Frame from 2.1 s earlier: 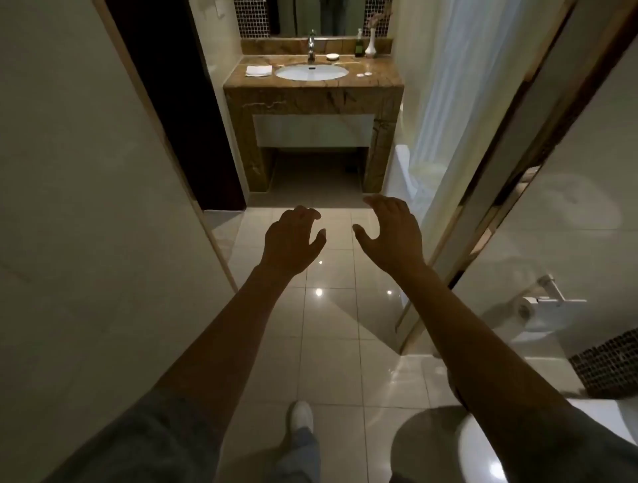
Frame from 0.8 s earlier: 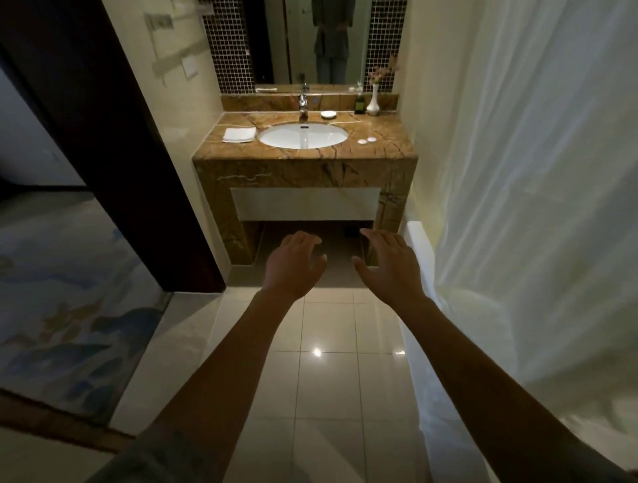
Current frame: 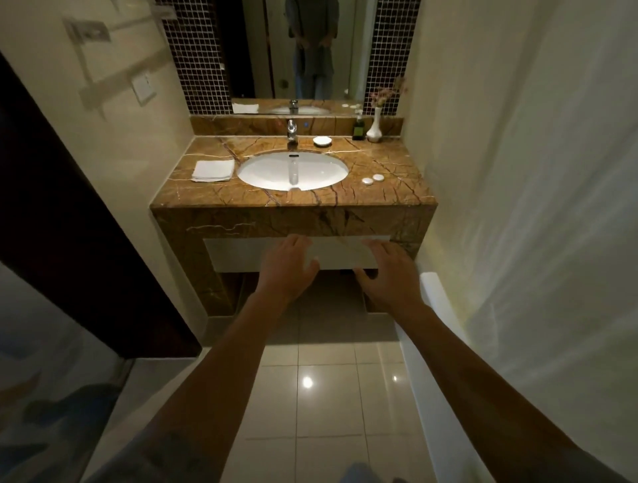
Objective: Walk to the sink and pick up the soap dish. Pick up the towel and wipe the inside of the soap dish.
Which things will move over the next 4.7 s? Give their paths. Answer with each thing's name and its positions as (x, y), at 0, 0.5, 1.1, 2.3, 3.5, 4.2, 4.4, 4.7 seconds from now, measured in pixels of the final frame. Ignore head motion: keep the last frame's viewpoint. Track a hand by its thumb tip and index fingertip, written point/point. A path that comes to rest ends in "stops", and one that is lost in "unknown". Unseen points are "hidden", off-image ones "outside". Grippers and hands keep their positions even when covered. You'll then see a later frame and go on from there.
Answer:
white soap dish: (322, 140) (322, 140) (322, 140) (322, 140) (322, 144) (304, 163) (295, 164) (288, 158)
left hand: (316, 256)/(309, 237) (321, 187)/(315, 177) (303, 154)/(299, 148) (308, 129)/(306, 125) (314, 141)/(310, 145) (296, 161)/(293, 163) (286, 165)/(283, 165) (279, 160)/(276, 163)
right hand: (354, 267)/(366, 241) (346, 195)/(353, 179) (329, 161)/(332, 149) (333, 134)/(336, 129) (330, 141)/(330, 144) (313, 160)/(315, 158) (303, 160)/(305, 159) (298, 156)/(295, 153)

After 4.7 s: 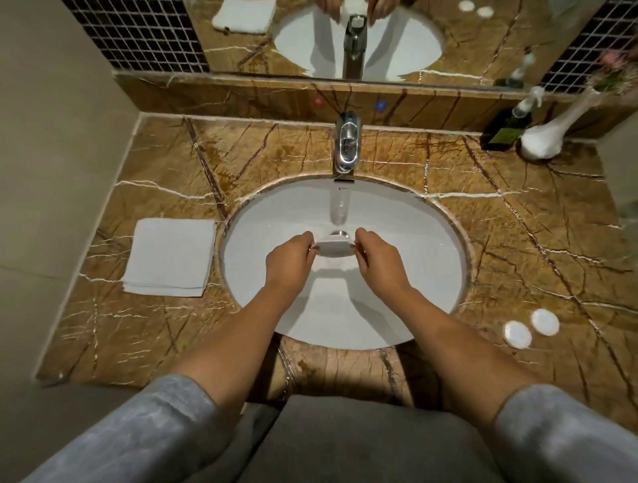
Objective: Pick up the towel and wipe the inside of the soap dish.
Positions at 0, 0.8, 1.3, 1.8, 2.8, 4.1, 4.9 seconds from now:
white soap dish: (335, 246) (213, 232) (119, 274) (100, 256) (259, 235) (321, 231) (324, 231)
white hand towel: (170, 257) (170, 257) (175, 257) (147, 281) (259, 207) (327, 255) (367, 234)
left hand: (312, 242)/(306, 252) (187, 234)/(197, 232) (92, 288)/(94, 281) (70, 274)/(81, 267) (241, 219)/(248, 211) (299, 219)/(311, 220) (317, 229)/(318, 216)
right hand: (358, 246)/(354, 247) (229, 222)/(236, 228) (190, 233)/(191, 220) (157, 299)/(157, 280) (275, 231)/(265, 196) (339, 259)/(326, 254) (362, 226)/(354, 216)

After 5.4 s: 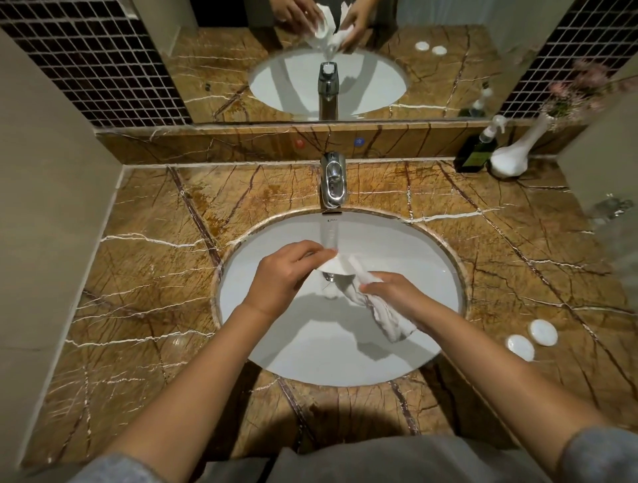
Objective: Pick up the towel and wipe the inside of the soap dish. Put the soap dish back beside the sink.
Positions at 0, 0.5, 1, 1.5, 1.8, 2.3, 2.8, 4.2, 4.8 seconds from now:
white soap dish: (335, 265) (357, 296) (332, 279) (323, 278) (357, 305) (343, 295) (307, 278) (157, 282) (348, 255)
white hand towel: (382, 305) (377, 280) (365, 278) (395, 294) (368, 278) (369, 289) (361, 300) (151, 329) (151, 329)
left hand: (311, 261)/(331, 248) (345, 282)/(359, 282) (320, 278)/(340, 243) (307, 277)/(317, 269) (339, 287)/(343, 292) (323, 280)/(328, 289) (288, 277)/(292, 275) (142, 289)/(138, 289) (332, 257)/(331, 260)
right hand: (362, 288)/(353, 285) (357, 271)/(337, 262) (361, 277)/(344, 260) (398, 295)/(377, 284) (359, 268)/(342, 252) (357, 282)/(341, 272) (345, 291)/(345, 294) (188, 267)/(183, 272) (370, 253)/(370, 255)

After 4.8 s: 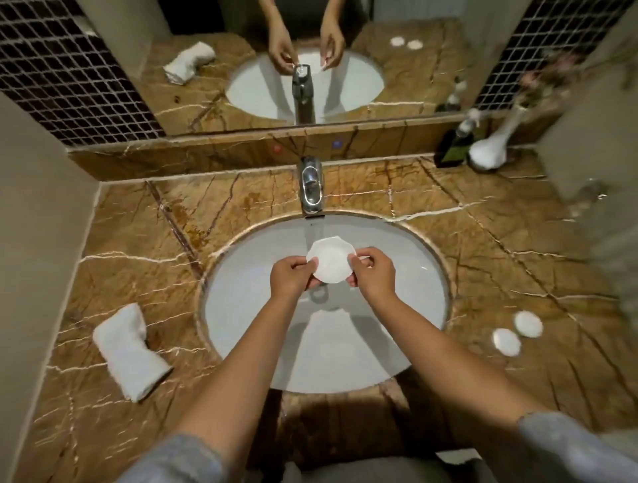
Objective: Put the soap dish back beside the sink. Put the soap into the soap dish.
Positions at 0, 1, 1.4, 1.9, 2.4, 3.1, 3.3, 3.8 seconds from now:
white soap dish: (331, 260) (372, 188) stops
pair of small round white soaps: (517, 333) (517, 333) (517, 333) (517, 333) (516, 330) (501, 341) (498, 334) (436, 239)
left hand: (316, 262)/(315, 266) (355, 188)/(350, 190) (345, 189)/(351, 188) (452, 243)/(451, 242) (505, 298)/(502, 294) (472, 296)/(470, 298) (456, 289)/(454, 292) (372, 251)/(376, 251)
right hand: (353, 256)/(354, 258) (389, 187)/(390, 190) (396, 181)/(397, 183) (475, 259)/(478, 252) (518, 319)/(533, 304) (495, 340)/(510, 325) (496, 334)/(510, 319) (428, 242)/(436, 231)

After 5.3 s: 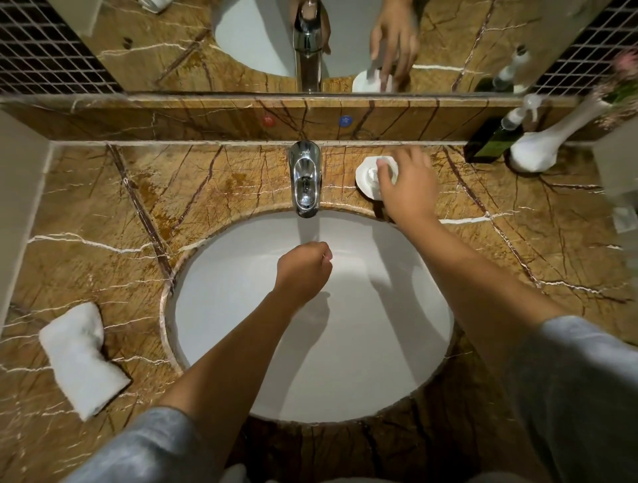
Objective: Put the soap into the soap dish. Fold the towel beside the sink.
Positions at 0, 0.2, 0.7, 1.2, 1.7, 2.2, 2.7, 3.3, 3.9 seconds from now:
white hand towel: (82, 359) (82, 359) (82, 359) (85, 356) (93, 347) (75, 308) (95, 307) (111, 313) (104, 309)
left hand: (321, 256)/(327, 260) (315, 255)/(320, 257) (204, 301)/(212, 294) (66, 374)/(53, 374) (75, 352)/(77, 333) (15, 307)/(12, 298) (42, 361)/(57, 343) (53, 313)/(51, 309) (52, 276)/(49, 278)
right hand: (384, 161)/(392, 151) (421, 187)/(422, 178) (239, 281)/(234, 264) (92, 376)/(94, 357) (100, 324)/(64, 312) (95, 273)/(92, 261) (111, 346)/(106, 337) (126, 303)/(135, 284) (126, 285)/(127, 279)

